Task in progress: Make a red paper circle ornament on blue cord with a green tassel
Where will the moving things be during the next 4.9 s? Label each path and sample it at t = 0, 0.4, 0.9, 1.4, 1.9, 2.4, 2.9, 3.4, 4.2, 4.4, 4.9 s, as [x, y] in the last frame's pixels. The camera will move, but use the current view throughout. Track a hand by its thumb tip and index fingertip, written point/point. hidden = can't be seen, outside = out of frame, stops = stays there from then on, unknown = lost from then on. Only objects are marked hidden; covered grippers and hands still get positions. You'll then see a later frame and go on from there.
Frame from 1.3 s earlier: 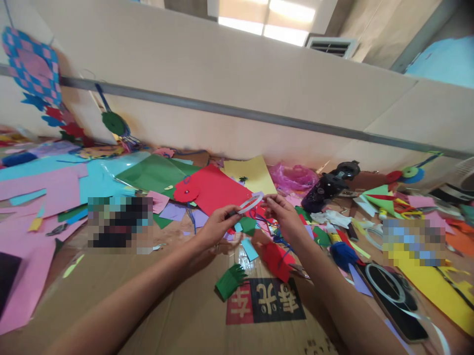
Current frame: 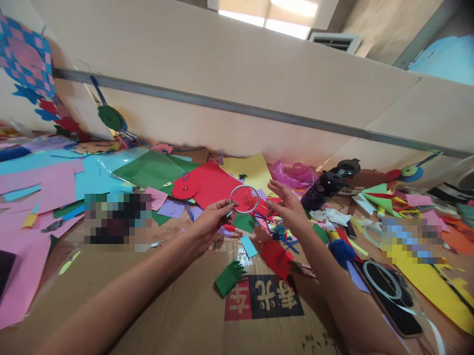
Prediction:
thin roll of white double-sided tape: [244, 199] [252, 203] [250, 206] [246, 204] [246, 210] [245, 210] [244, 210] [246, 211] [254, 205] [246, 199] [258, 201]
left hand: [239, 205]/[237, 206] [244, 210]/[243, 207] [242, 212]/[246, 206] [242, 206]/[239, 209] [243, 211]/[240, 213] [241, 213]/[240, 213] [241, 213]/[240, 212] [242, 215]/[242, 214] [255, 222]/[253, 217] [248, 215]/[248, 211] [245, 213]/[252, 204]
right hand: [265, 201]/[265, 184] [261, 204]/[259, 195] [260, 205]/[255, 194] [260, 206]/[257, 204] [256, 208]/[256, 209] [256, 210]/[257, 213] [256, 211]/[256, 212] [255, 212]/[258, 212] [245, 215]/[241, 212] [248, 211]/[244, 213] [248, 213]/[250, 221]

